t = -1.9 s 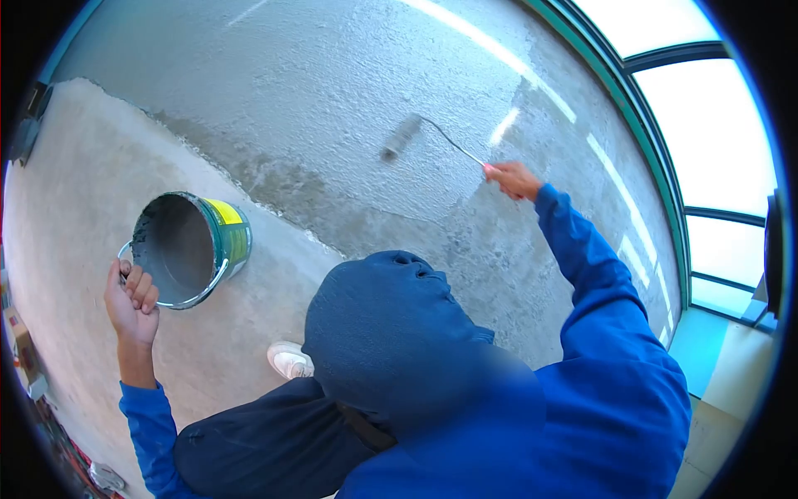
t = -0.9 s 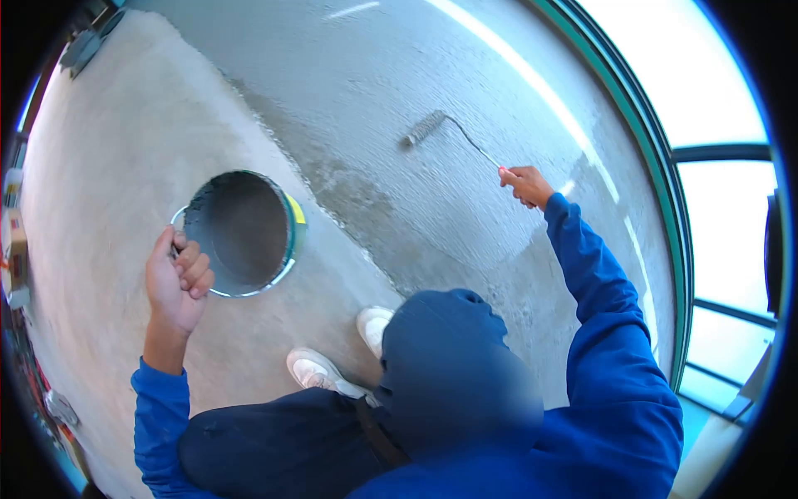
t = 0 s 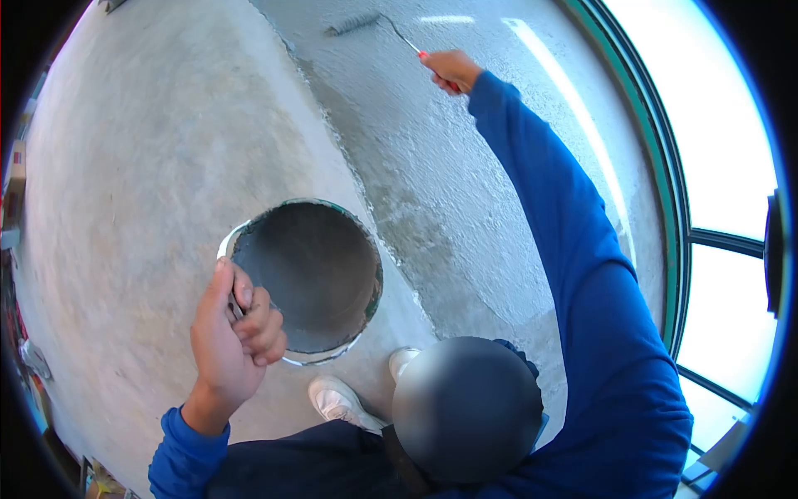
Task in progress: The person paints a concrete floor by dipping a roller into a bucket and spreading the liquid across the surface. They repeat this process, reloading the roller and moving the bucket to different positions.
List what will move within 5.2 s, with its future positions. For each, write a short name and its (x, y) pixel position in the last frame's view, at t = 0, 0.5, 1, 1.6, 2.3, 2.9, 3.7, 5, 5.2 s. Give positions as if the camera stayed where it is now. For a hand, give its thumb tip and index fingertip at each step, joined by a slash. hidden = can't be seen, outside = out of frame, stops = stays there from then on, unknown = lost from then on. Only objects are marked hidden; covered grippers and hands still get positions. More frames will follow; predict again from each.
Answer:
green paint bucket: (305, 279) (330, 294) (338, 292) (321, 297) (321, 301) (320, 305) (331, 298) (311, 286) (325, 292)
paint roller with red handle: (398, 32) (544, 232) (569, 346) (485, 205) (350, 29) (498, 218) (562, 298) (428, 63) (496, 162)
left hand: (217, 258)/(238, 296) (229, 264)/(246, 293) stops
right hand: (422, 57)/(433, 76) (567, 280)/(559, 280) (579, 385)/(572, 387) (508, 253)/(504, 261) (372, 43)/(387, 69) (527, 269)/(526, 266) (577, 340)/(571, 343) (458, 92)/(467, 116) (526, 208)/(528, 215)

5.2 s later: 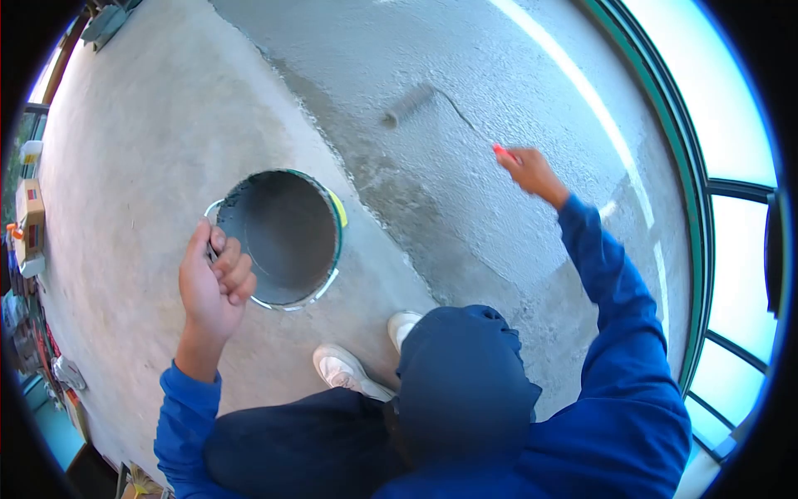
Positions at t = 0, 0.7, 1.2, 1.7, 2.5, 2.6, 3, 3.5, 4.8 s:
green paint bucket: (279, 238) (294, 243) (262, 239) (271, 238) (304, 243) (304, 244) (299, 245) (288, 243) (275, 244)
paint roller with red handle: (461, 115) (515, 212) (341, 39) (378, 69) (585, 297) (578, 282) (508, 122) (487, 99) (326, 101)
left hand: (202, 220)/(215, 242) (209, 220)/(218, 241) (202, 215)/(213, 242) (203, 220)/(214, 244) (206, 215)/(218, 237) (206, 214)/(218, 237) (207, 218)/(218, 243) (204, 226)/(217, 247) (205, 240)/(213, 252)
right hand: (499, 155)/(506, 163) (544, 259)/(545, 262) (369, 58)/(387, 65) (411, 92)/(429, 106) (595, 342)/(594, 348) (592, 323)/(592, 329) (534, 160)/(536, 170) (515, 130)/(523, 141) (485, 131)/(465, 103)

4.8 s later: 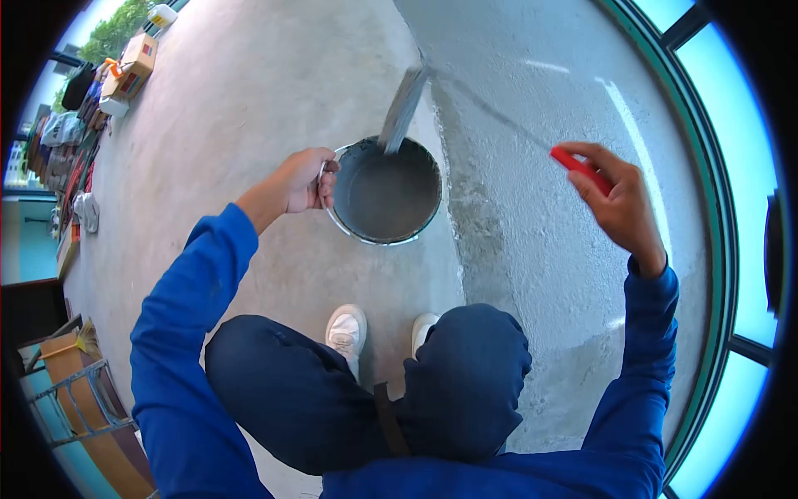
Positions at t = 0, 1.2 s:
green paint bucket: (385, 191) (366, 198)
paint roller with red handle: (489, 110) (425, 183)
left hand: (334, 157)/(335, 168) (328, 172)/(320, 184)
right hand: (573, 172)/(566, 152) (479, 294)/(488, 268)

